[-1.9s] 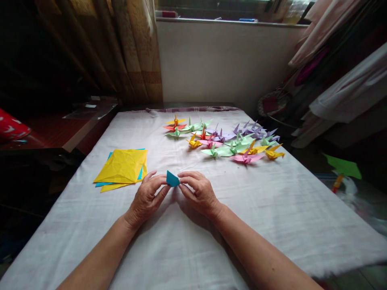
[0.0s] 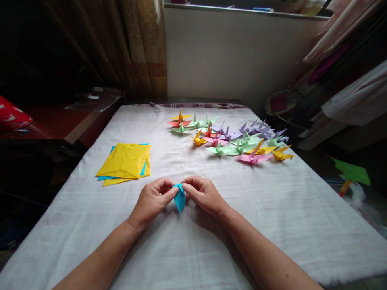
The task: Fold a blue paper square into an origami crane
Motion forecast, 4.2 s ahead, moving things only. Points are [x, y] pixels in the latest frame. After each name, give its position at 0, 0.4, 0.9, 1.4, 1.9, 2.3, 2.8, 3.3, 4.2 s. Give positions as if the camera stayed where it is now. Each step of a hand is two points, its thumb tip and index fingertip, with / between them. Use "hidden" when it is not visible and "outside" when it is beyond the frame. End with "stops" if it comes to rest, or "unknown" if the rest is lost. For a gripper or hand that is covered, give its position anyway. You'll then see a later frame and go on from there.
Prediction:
blue folded origami paper: [180, 197] [181, 198] [181, 198] [180, 200] [181, 200] [180, 194] [177, 189] [177, 190] [173, 189]
left hand: [181, 189]/[176, 191] [182, 191]/[179, 191] [181, 190]/[178, 191] [181, 191]/[180, 195] [180, 190]/[177, 194] [182, 192]/[178, 197] [179, 186]/[175, 190] [177, 187]/[176, 188] [179, 195]/[179, 183]
right hand: [182, 186]/[180, 189] [181, 186]/[183, 193] [181, 188]/[183, 195] [182, 189]/[181, 192] [181, 189]/[181, 193] [184, 183]/[186, 188] [183, 192]/[179, 176] [182, 194]/[177, 184] [185, 188]/[182, 190]

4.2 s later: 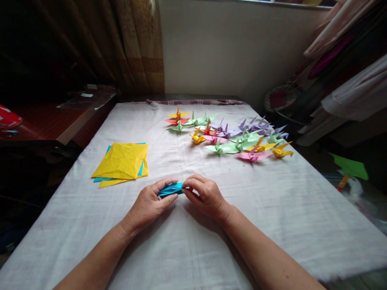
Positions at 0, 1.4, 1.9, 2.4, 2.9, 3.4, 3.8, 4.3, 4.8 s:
blue folded origami paper: [172, 190] [176, 180] [176, 180] [175, 187] [176, 189] [178, 186] [176, 196] [175, 201] [178, 199]
left hand: [178, 196]/[178, 183] [177, 186]/[171, 176] [180, 187]/[177, 182] [178, 185]/[173, 188] [179, 185]/[174, 184] [178, 185]/[171, 186] [180, 188]/[176, 195] stops
right hand: [184, 189]/[180, 190] [184, 188]/[181, 187] [181, 185]/[182, 184] [185, 189]/[182, 189] [184, 189]/[181, 187] [184, 185]/[186, 195] stops

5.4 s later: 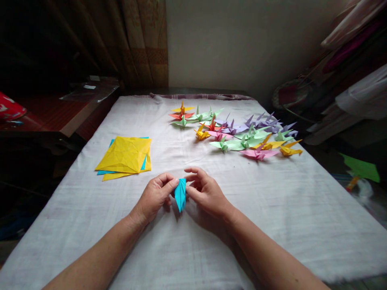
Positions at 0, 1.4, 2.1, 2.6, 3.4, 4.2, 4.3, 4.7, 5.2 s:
blue folded origami paper: [181, 194] [183, 191] [182, 188] [183, 191] [181, 189] [184, 172] [182, 173] [179, 181] [178, 181]
left hand: [182, 180]/[175, 187] [188, 185]/[183, 185] [186, 184]/[179, 188] [184, 185]/[180, 190] [183, 183]/[177, 189] [184, 185]/[185, 174] [183, 183]/[184, 175] [178, 177]/[176, 179] [178, 176]/[175, 179]
right hand: [185, 188]/[183, 173] [183, 182]/[185, 180] [184, 184]/[185, 190] [182, 184]/[189, 191] [181, 185]/[187, 190] [189, 180]/[183, 179] [187, 180]/[182, 180] [189, 184]/[181, 181] [189, 187]/[181, 183]

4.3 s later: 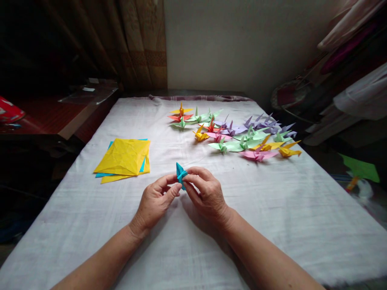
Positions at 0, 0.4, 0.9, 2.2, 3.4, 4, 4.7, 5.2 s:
blue folded origami paper: [181, 175] [178, 182] [177, 183] [180, 189] [180, 192] [178, 193] [178, 190] [181, 181]
left hand: [182, 185]/[182, 176] [176, 179]/[175, 180] [176, 178]/[173, 181] [181, 184]/[179, 185] [185, 187]/[179, 192] [184, 188]/[179, 190] [183, 186]/[178, 186] [182, 186]/[176, 175]
right hand: [186, 182]/[181, 182] [188, 186]/[180, 183] [188, 189]/[179, 184] [183, 184]/[181, 186] [183, 187]/[185, 193] [181, 189]/[183, 195] [182, 188]/[185, 195] [183, 180]/[185, 185]

